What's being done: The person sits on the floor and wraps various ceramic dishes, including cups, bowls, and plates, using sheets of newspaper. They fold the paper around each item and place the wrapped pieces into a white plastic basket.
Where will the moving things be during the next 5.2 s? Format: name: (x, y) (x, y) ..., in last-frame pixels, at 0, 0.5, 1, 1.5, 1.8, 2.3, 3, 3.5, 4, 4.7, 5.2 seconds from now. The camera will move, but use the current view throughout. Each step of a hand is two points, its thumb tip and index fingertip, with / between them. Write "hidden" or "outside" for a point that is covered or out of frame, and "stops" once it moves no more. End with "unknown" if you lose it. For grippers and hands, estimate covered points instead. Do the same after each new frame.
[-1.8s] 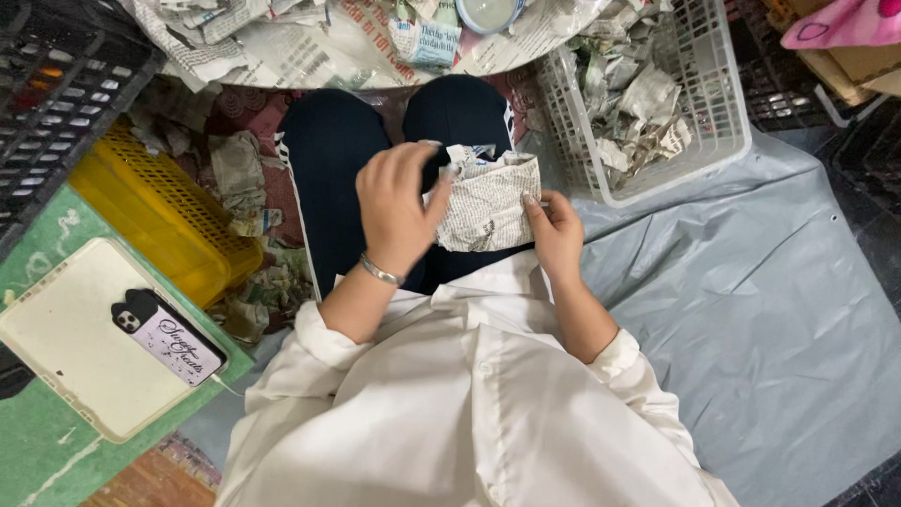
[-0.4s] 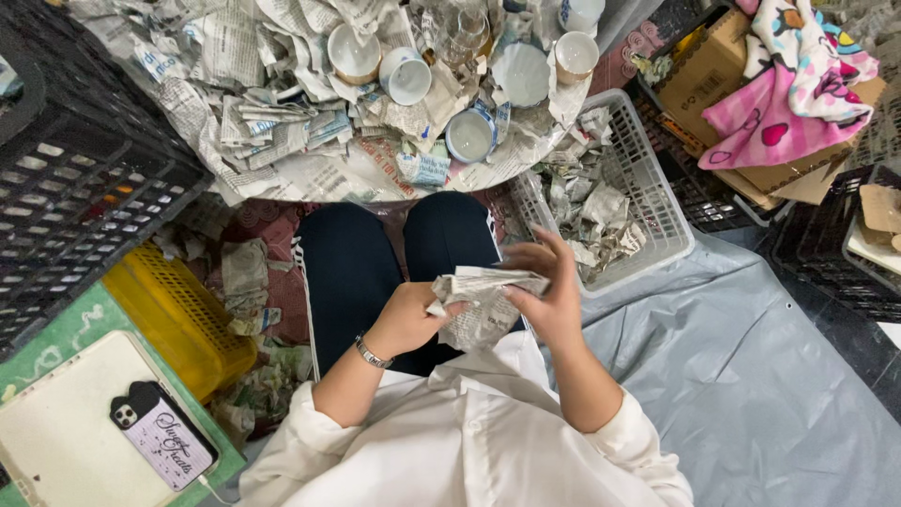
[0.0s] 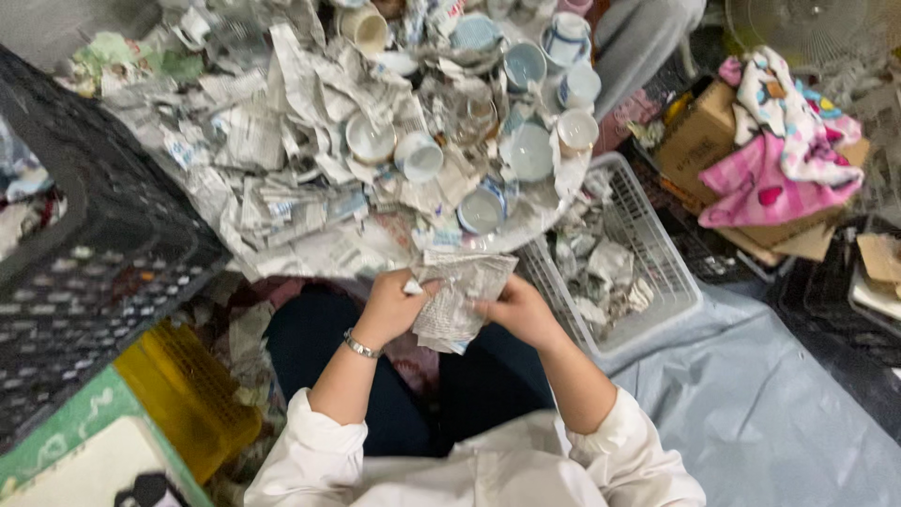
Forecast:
folded black-and-white newspaper bundle: (458, 296) (403, 159) (377, 146) (434, 116) (426, 113) (437, 136) (408, 116) (407, 119) (425, 124) (420, 118) (410, 131)
left hand: (440, 287)/(423, 289) (370, 172)/(376, 156) (372, 136)/(364, 125) (404, 126)/(381, 98) (417, 133)/(405, 125) (423, 137)/(406, 118) (403, 128)/(395, 121) (402, 128)/(396, 121) (408, 127)/(406, 125) (414, 119)/(384, 91) (405, 136)/(374, 101)
right hand: (474, 307)/(468, 280) (433, 150)/(417, 140) (449, 127)/(435, 87) (440, 135)/(438, 126) (442, 130)/(436, 114) (476, 129)/(484, 113) (503, 93)/(515, 73) (449, 123)/(450, 87) (437, 134)/(431, 125) (434, 131)/(424, 117) (430, 174)/(424, 118)

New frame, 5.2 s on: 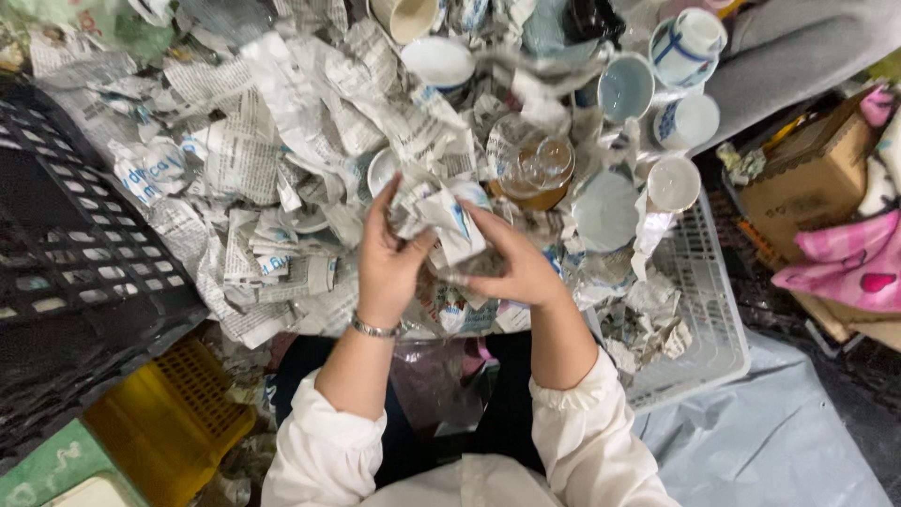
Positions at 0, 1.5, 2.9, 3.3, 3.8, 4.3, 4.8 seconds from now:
folded black-and-white newspaper bundle: (442, 223) (480, 240) (485, 267) (453, 293) outside outside (426, 26)
left hand: (436, 232)/(397, 176) (490, 259)/(479, 214) (443, 293)/(438, 274) (435, 296)/(427, 273) (462, 285)/(473, 280) (486, 285)/(513, 293) (406, 257)/(436, 272)
right hand: (464, 283)/(462, 203) (498, 229)/(502, 211) (508, 272)/(498, 263) (483, 269)/(475, 248) (800, 429)/outside (521, 150)/(553, 80) (436, 252)/(444, 207)

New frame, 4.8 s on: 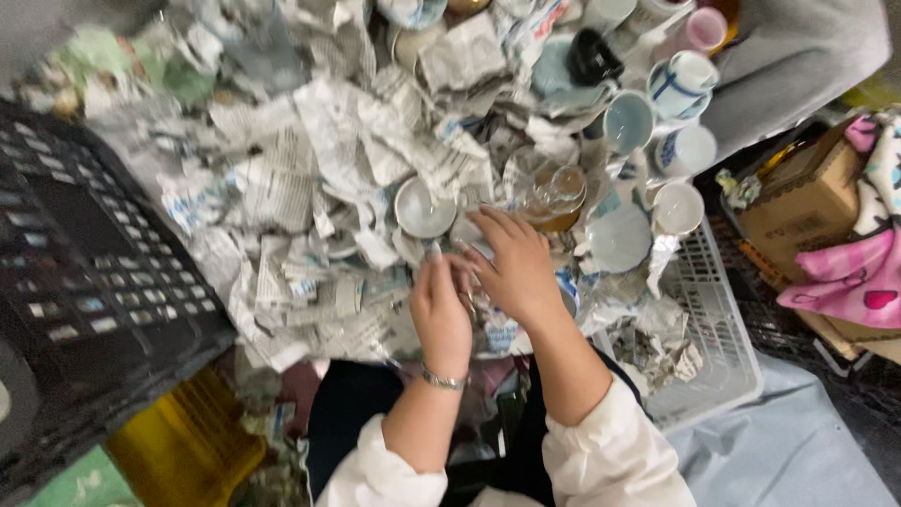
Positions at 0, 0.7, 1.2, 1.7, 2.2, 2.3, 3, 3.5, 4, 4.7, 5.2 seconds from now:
long crumpled newspaper sheet: (363, 144) (363, 144) (372, 122) (367, 129) (352, 141) (361, 144) (362, 114) (369, 100) (369, 99) (384, 102) (372, 94)
left hand: (439, 255)/(467, 268) (407, 229)/(370, 179) (404, 224)/(381, 179) (402, 220)/(382, 192) (378, 215)/(334, 190) (397, 223)/(347, 190) (396, 207)/(357, 174) (372, 185)/(308, 155) (348, 157)/(340, 158) (384, 170)/(364, 150) (383, 167)/(344, 140)
right hand: (464, 251)/(471, 210) (473, 282)/(492, 212) (466, 275)/(470, 227) (462, 258)/(459, 233) (463, 254)/(462, 230) (462, 254)/(460, 231) (457, 258)/(455, 232) (461, 262)/(457, 232) (465, 265)/(463, 239) (476, 264)/(482, 219) (476, 277)/(481, 217)

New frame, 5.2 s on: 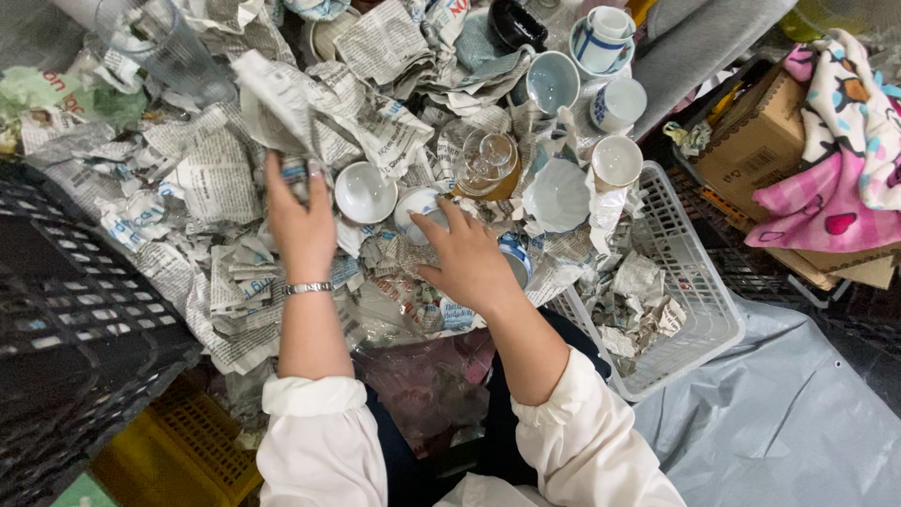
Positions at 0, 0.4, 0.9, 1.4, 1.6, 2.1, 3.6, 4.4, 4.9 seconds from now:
colour-printed newspaper bundle: (415, 275) (415, 275) (426, 275) (428, 262) (420, 265) (409, 217) (469, 175) (447, 180) (402, 209)
small white cup with blue pattern: (418, 210) (418, 210) (424, 217) (423, 212) (420, 219) hidden (412, 252) stops
long crumpled newspaper sheet: (289, 106) (278, 137) stops
left hand: (316, 176)/(275, 155) (400, 249)/(377, 216) (458, 319)/(452, 261) (466, 299)/(450, 254) (467, 288)/(447, 270) (375, 243)/(381, 240) (382, 235)/(339, 189) (342, 225)/(316, 208) (385, 240)/(364, 200)
right hand: (419, 273)/(417, 214) (426, 270)/(420, 202) (439, 238)/(442, 197) (440, 239)/(442, 200) (450, 228)/(449, 198) (484, 200)/(520, 143) (520, 176)/(516, 162) (499, 179)/(493, 164) (450, 226)/(450, 207)

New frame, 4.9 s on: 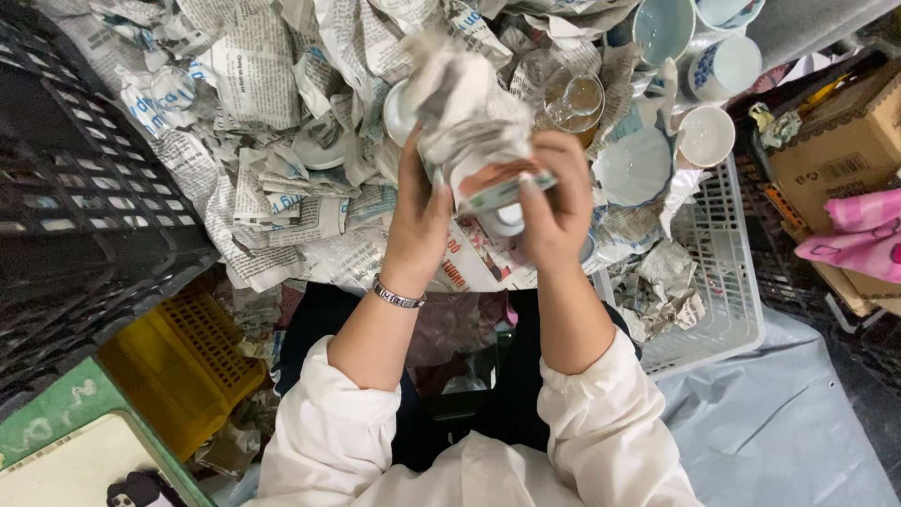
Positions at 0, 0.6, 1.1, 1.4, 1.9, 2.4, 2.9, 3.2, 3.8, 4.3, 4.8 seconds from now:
colour-printed newspaper bundle: (476, 148) (438, 179) (434, 166) (435, 172) (427, 182) (448, 162) (441, 146) (471, 140) (468, 133) (439, 144) (470, 180)
left hand: (447, 179)/(426, 127) (386, 160)/(390, 125) (387, 146)/(404, 124) (382, 144)/(409, 121) (368, 140)/(387, 114) (389, 147)/(372, 116) (418, 154)/(383, 117) (398, 147)/(374, 104) (416, 150)/(381, 98) (385, 141)/(380, 122) (437, 189)/(425, 148)
right hand: (522, 178)/(527, 155) (484, 220)/(486, 199) (459, 231)/(431, 199) (454, 237)/(441, 204) (453, 249)/(436, 231) (495, 190)/(502, 169) (463, 203)/(478, 154) (522, 165)/(526, 152) (510, 168)/(510, 151) (495, 181)/(497, 150) (466, 219)/(468, 165)

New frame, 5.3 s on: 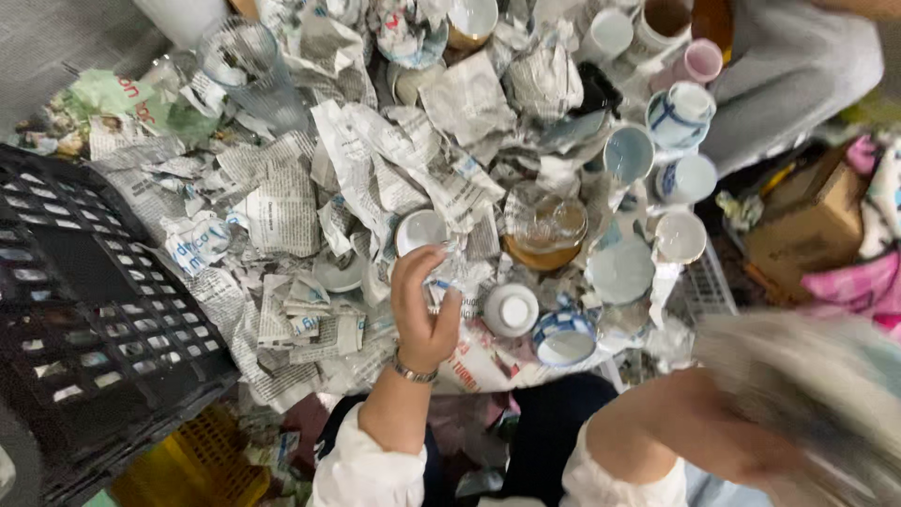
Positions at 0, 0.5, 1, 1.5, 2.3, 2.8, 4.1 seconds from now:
colour-printed newspaper bundle: (809, 394) (492, 24) (485, 91) stops
small crumpled newspaper piece: hidden hidden (506, 162) (506, 162) (506, 162) (492, 152) (469, 185)
left hand: (451, 285)/(438, 256) (449, 262)/(438, 238) (472, 247)/(457, 209) (446, 245)/(449, 192) (472, 249)/(453, 204) (487, 259)/(466, 217) (481, 251)/(450, 195)
right hand: (658, 304)/(701, 294) (538, 226)/(569, 189) (490, 280)/(492, 240) (494, 255)/(501, 224) (497, 242)/(496, 214) (478, 176)/(471, 147) (476, 228)/(513, 176)

